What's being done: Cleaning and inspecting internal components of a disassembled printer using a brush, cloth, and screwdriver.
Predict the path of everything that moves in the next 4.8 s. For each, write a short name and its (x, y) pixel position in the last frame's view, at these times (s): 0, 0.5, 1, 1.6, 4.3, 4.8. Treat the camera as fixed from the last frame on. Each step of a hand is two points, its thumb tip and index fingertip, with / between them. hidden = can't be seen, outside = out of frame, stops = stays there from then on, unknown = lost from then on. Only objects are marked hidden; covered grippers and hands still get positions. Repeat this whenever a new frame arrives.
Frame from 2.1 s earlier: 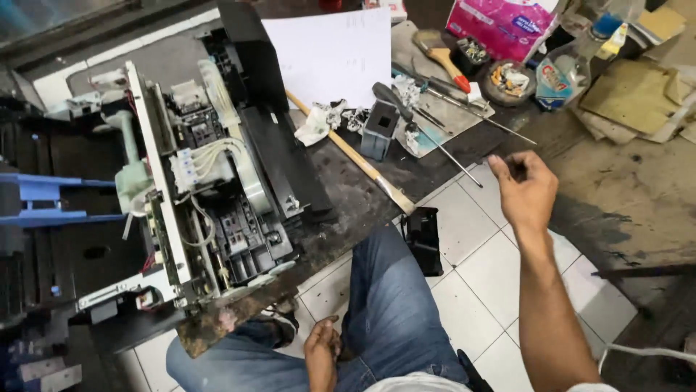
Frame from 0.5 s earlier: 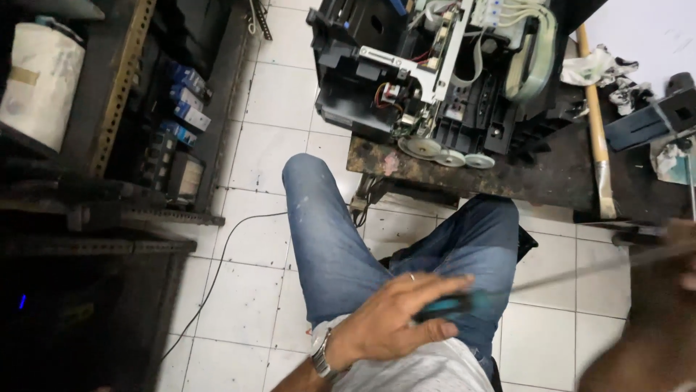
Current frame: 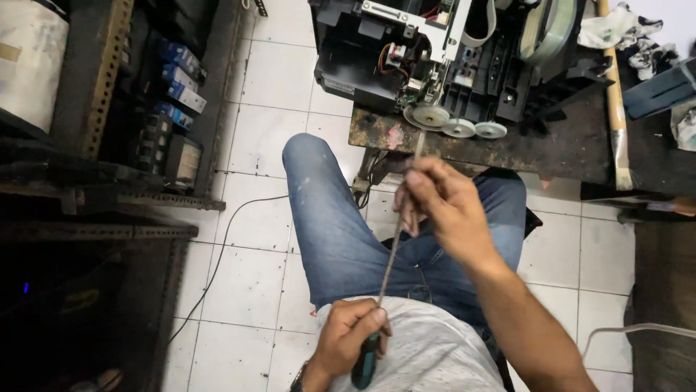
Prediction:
long screwdriver with teal and black handle: (390, 261) (365, 232) (361, 223) (364, 226) (388, 155) (383, 162)
left hand: (382, 312)/(388, 334) (360, 278)/(374, 299) (352, 272)/(364, 289) (354, 275)/(365, 295) unknown
right hand: (416, 177)/(401, 170) (402, 143)/(396, 132) (401, 135)/(394, 121) (406, 137)/(398, 121) (406, 153)/(389, 180) (404, 151)/(386, 175)

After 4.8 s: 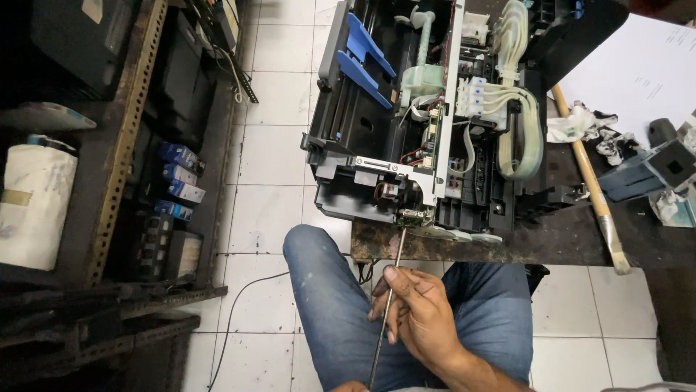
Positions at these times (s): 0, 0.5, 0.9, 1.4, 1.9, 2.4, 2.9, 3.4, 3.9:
long screwdriver with teal and black handle: (382, 332) (378, 335) (374, 332) (379, 329) (377, 332) (376, 335) (354, 342) (358, 345) (396, 350)
right hand: (395, 273)/(381, 295) (390, 272)/(382, 288) (390, 274)/(385, 286) (389, 282)/(379, 292) (389, 271)/(381, 276) (386, 278)/(380, 289) (415, 288)/(418, 281) (402, 266)/(407, 257) (489, 282)/(493, 270)

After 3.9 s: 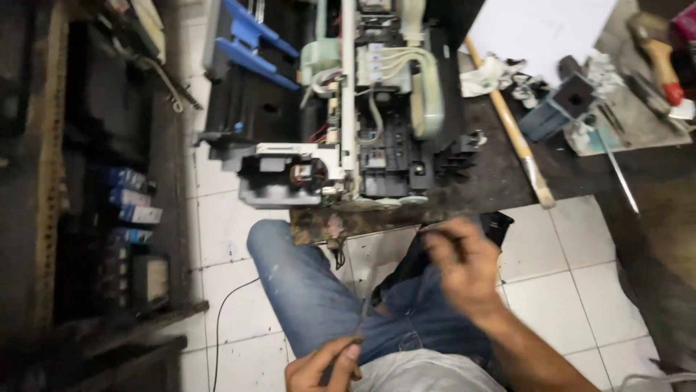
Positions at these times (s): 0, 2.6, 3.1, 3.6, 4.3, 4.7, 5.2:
left hand: (353, 353)/(357, 345) (324, 213)/(321, 205) (330, 219)/(321, 205) (312, 208)/(310, 200) (317, 214)/(309, 205) (324, 219)/(316, 212) (310, 207)/(311, 189)

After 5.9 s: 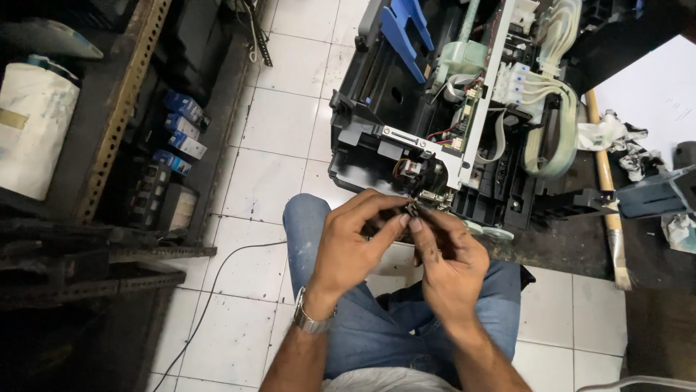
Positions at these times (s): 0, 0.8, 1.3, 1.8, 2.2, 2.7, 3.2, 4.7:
small green circuit board: (412, 210) (402, 198) (397, 197) (398, 196) (381, 195) (375, 201) hidden (587, 307)
left hand: (403, 222)/(408, 203) (392, 201)/(399, 194) (390, 201)/(395, 193) (391, 201)/(396, 196) (376, 196)/(383, 191) (371, 208)/(378, 201) (473, 275)/(475, 266) (586, 334)/(592, 292)
right hand: (416, 231)/(421, 213) (418, 220)/(414, 204) (425, 217)/(412, 199) (419, 222)/(415, 207) (418, 216)/(419, 209) (420, 235)/(415, 197) (534, 297)/(540, 290) (599, 323)/(600, 296)

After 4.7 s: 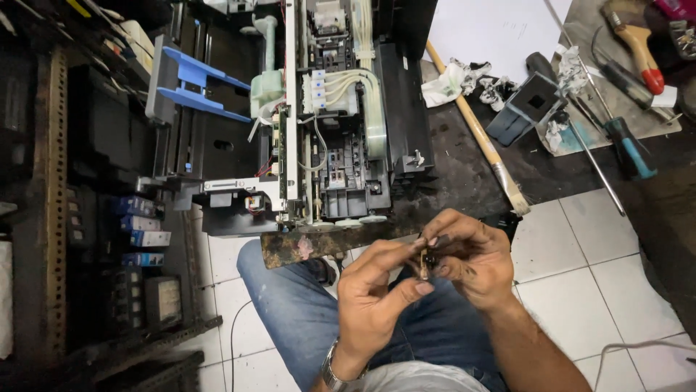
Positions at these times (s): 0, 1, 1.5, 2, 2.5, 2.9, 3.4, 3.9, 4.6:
small green circuit board: (426, 262) (441, 326) (393, 268) (353, 223) (337, 231) (338, 227) (330, 235) (347, 243) (348, 269)
left hand: (430, 289)/(422, 247) (444, 340)/(438, 316) (403, 293)/(379, 250) (362, 245)/(334, 210) (351, 245)/(318, 222) (342, 251)/(323, 222) (328, 251)/(314, 236) (339, 254)/(323, 237) (338, 273)/(335, 259)
right hand: (442, 272)/(440, 245) (461, 319)/(461, 312) (448, 285)/(454, 271) (379, 256)/(397, 231) (356, 252)/(358, 225) (357, 237)/(359, 218) (348, 241)/(347, 228) (364, 245)/(360, 238) (362, 288)/(361, 264)

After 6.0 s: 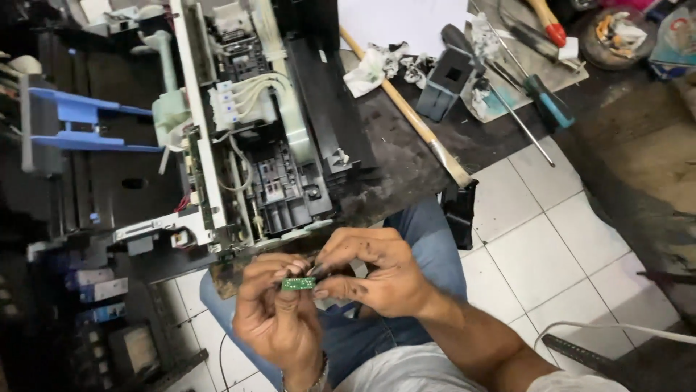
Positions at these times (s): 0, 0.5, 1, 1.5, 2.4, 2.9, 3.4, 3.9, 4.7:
small green circuit board: (298, 283) (301, 284) (310, 285) (302, 284) (320, 267) (360, 269) (415, 225) stops
long wooden-handled brush: (405, 107) (405, 107) (411, 110) (397, 106) outside outside (537, 41) (604, 160) (604, 181)
crumpled white tissue: (369, 72) (369, 72) (369, 72) (369, 72) (374, 97) (374, 94) (416, 183) (404, 197) (403, 197)
left hand: (290, 286)/(283, 278) (295, 285)/(286, 281) (303, 288)/(295, 278) (292, 293)/(284, 277) (306, 280)/(312, 251) (352, 278)/(357, 256) (411, 234)/(413, 215) (403, 236)/(406, 217) (405, 237)/(408, 219)
right hand: (320, 299)/(322, 275) (454, 186)/(479, 173) (488, 182)/(486, 181) (426, 153)/(444, 139) (377, 108)/(392, 88) (370, 97)/(375, 90) (438, 183)/(437, 162) (499, 185)/(492, 170) (483, 201)/(482, 193)

